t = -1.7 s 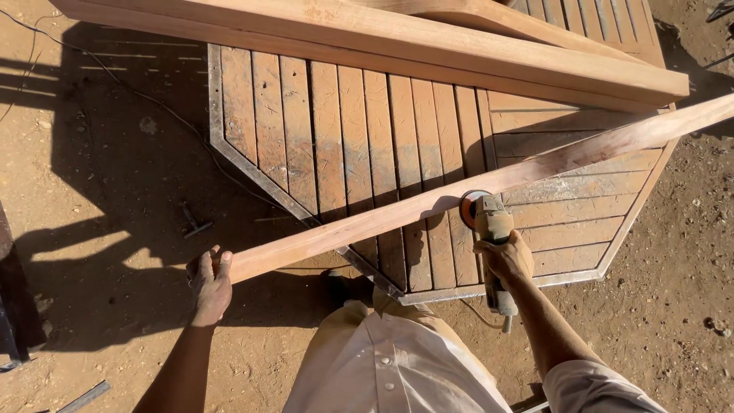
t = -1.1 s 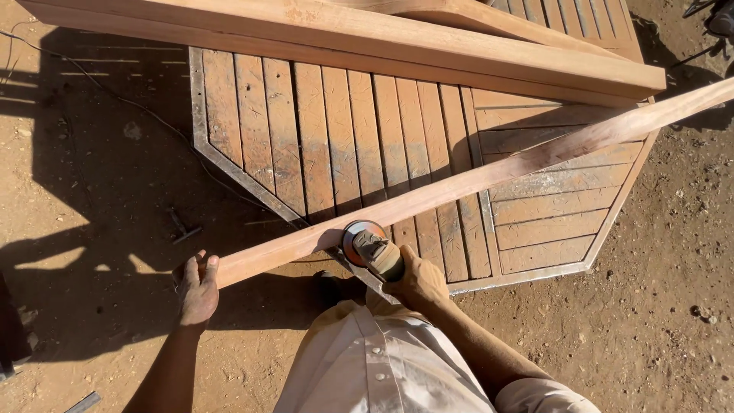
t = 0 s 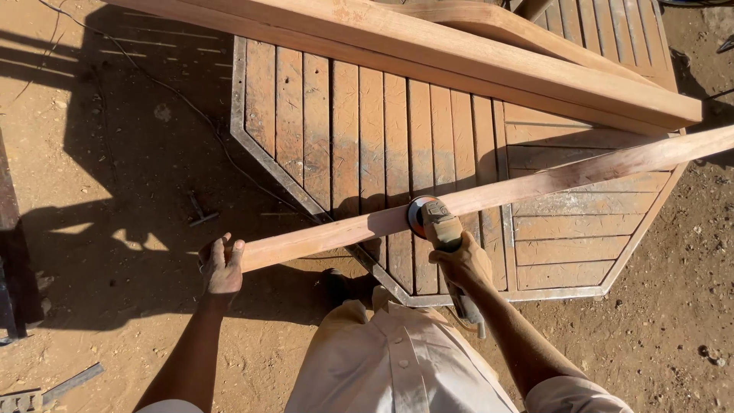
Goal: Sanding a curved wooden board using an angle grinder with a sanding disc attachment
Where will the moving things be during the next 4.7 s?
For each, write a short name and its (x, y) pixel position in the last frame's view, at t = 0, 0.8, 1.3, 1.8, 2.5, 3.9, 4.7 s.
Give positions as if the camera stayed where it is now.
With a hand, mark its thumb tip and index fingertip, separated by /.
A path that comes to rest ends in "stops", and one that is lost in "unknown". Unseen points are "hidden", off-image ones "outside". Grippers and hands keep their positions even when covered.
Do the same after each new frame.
green angle grinder with sanding disc: (447, 245) (422, 228) (439, 240) (514, 244) (514, 237) (492, 248) (448, 264)
long curved pale wooden board: (498, 194) (504, 192) (506, 190) (505, 190) (504, 190) (509, 188) (512, 188)
right hand: (427, 256)/(453, 247) (405, 244)/(428, 230) (430, 262)/(444, 243) (495, 248)/(507, 247) (493, 243)/(508, 241) (476, 261)/(488, 255) (443, 286)/(448, 254)

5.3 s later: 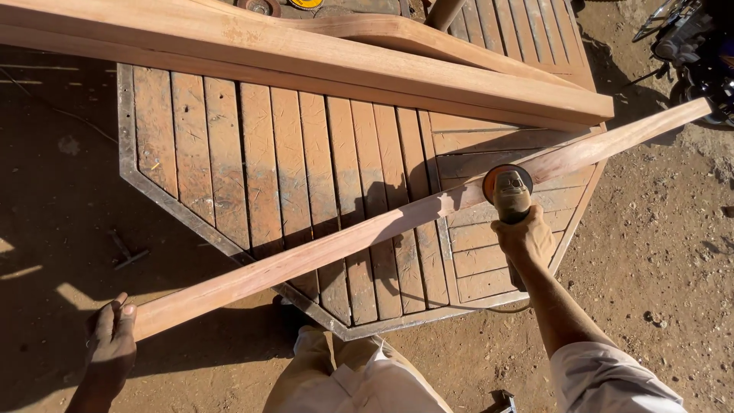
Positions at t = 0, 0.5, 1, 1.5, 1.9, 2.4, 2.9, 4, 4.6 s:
green angle grinder with sanding disc: (514, 211) (409, 240) (517, 201) (390, 270) (479, 245) (346, 289) (476, 255) (417, 265) (459, 314)
left hand: (130, 309)/(125, 296) (128, 307)/(126, 295) (130, 308)/(126, 294) (131, 302)/(130, 292) (130, 307)/(127, 293) (132, 303)/(133, 292) (146, 316)/(133, 282) (144, 315)/(113, 295) (151, 313)/(152, 316)
right hand: (497, 225)/(524, 216) (411, 269)/(412, 232) (501, 216)/(530, 207) (393, 295)/(401, 269) (464, 258)/(480, 247) (347, 309)/(359, 282) (459, 268)/(476, 261) (409, 285)/(421, 263) (440, 328)/(457, 315)

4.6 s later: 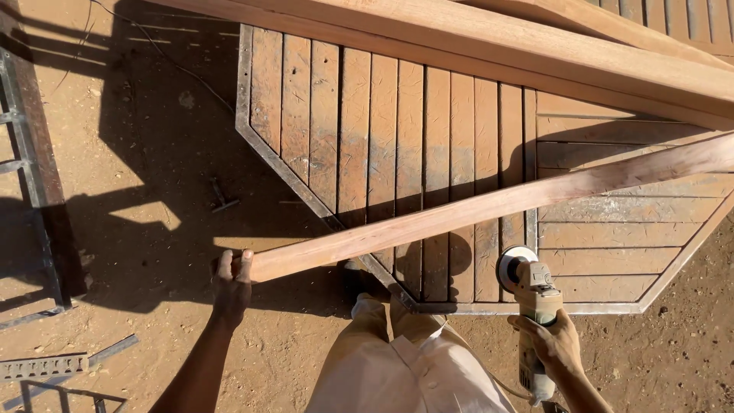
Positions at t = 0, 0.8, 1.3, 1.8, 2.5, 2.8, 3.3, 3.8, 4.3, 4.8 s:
green angle grinder with sanding disc: (537, 312) (539, 282) (490, 275) (486, 264) (472, 243) (431, 241) (457, 261) (501, 261) (480, 280) (491, 275)
long curved pale wooden board: (530, 195) (609, 177) (604, 176) (611, 176) (606, 181) (608, 181) (600, 181) (608, 175) stops
left hand: (247, 253)/(246, 255) (365, 255)/(354, 215) (365, 253)/(337, 221) (355, 248)/(342, 217) (367, 259)/(360, 212) (364, 258)/(359, 214) (367, 256)/(360, 211) (355, 245)/(337, 215) (352, 251)/(340, 220) (355, 253)/(338, 238)
right hand: (514, 321)/(532, 312) (513, 291)/(534, 284) (467, 295)/(487, 275) (464, 284)/(493, 263) (440, 274)/(479, 246) (407, 279)/(442, 241) (441, 295)/(464, 257) (481, 290)/(508, 271) (467, 306)/(482, 270) (477, 300)/(492, 269)

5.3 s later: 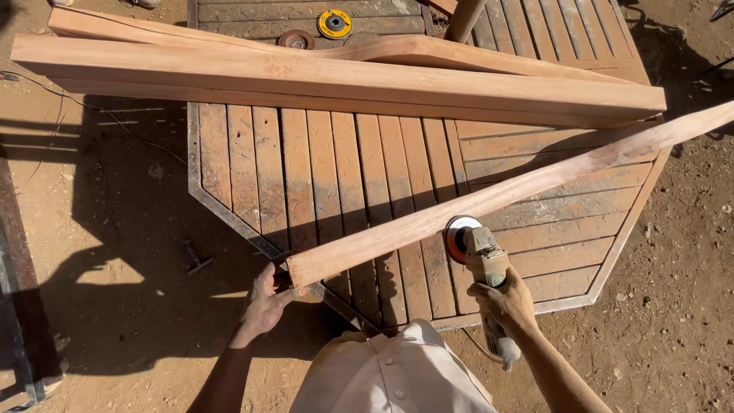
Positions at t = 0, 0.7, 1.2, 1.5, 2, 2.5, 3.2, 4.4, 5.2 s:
green angle grinder with sanding disc: (490, 275) (495, 259) (490, 225) (499, 220) (485, 243) (459, 264) (466, 255) (545, 221) (525, 230)
long curved pale wooden board: (523, 186) (543, 175) stops
left hand: (306, 288)/(295, 269) (328, 270)/(323, 258) (453, 309)/(439, 275) (454, 304)/(444, 269) (461, 331)/(456, 300) (446, 347)/(444, 328) (462, 339)/(459, 300) (562, 302)/(533, 278) (547, 302)/(519, 275)
right hand: (472, 290)/(484, 275) (474, 269)/(486, 258) (471, 219)/(474, 219) (484, 202)/(483, 202) (470, 227)/(465, 230) (435, 263)/(435, 258) (453, 298)/(441, 284) (534, 281)/(519, 291) (528, 281)/(517, 290)

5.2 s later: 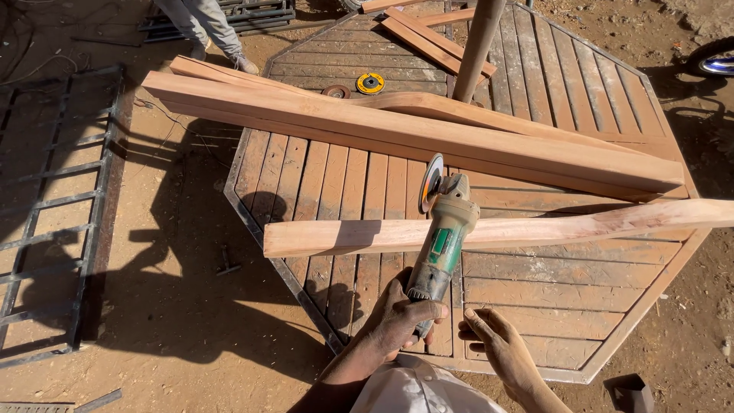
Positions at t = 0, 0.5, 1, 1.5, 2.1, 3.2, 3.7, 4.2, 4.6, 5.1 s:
green angle grinder with sanding disc: (443, 243) (443, 244) (450, 239) (445, 237) (448, 237) (453, 228) (451, 228) (450, 231) stops
left hand: (446, 310)/(439, 289) (448, 307)/(445, 285) (452, 303)/(444, 292) (450, 298)/(436, 281) (452, 296)/(432, 277) (457, 287)/(434, 275) (456, 284)/(435, 268) (455, 288)/(433, 277) (455, 289)/(433, 271) (456, 293)/(436, 278)
right hand: (469, 312)/(462, 323) (466, 305)/(459, 315) (471, 295)/(464, 308) (467, 291)/(461, 302) (467, 282)/(459, 294) (477, 285)/(471, 298) (474, 286)/(482, 275) (476, 286)/(484, 279) (475, 287)/(482, 284) (483, 296)/(478, 291)

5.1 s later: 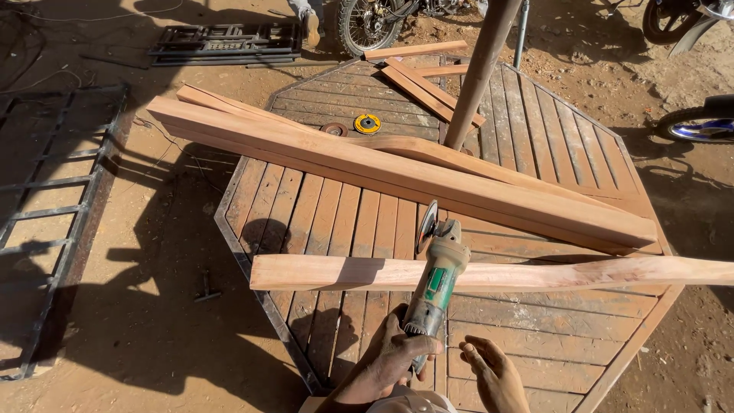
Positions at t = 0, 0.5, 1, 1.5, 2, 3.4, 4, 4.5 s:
green angle grinder with sanding disc: (437, 282) (430, 283) (429, 290) (425, 274) (408, 252) (368, 249) (415, 283) (420, 312)
left hand: (440, 341)/(421, 324) (433, 344)/(416, 328) (433, 359)/(417, 341) (432, 339)/(426, 339) (406, 308)/(363, 271) (429, 299)/(424, 269) (349, 307)/(348, 288) (323, 318)/(322, 300)
right hand: (467, 344)/(462, 338) (459, 319)/(467, 277) (481, 289)/(498, 242) (451, 276)/(464, 250) (404, 283)/(400, 267) (382, 289)/(396, 273) (406, 315)/(423, 295) (403, 340)/(420, 320)

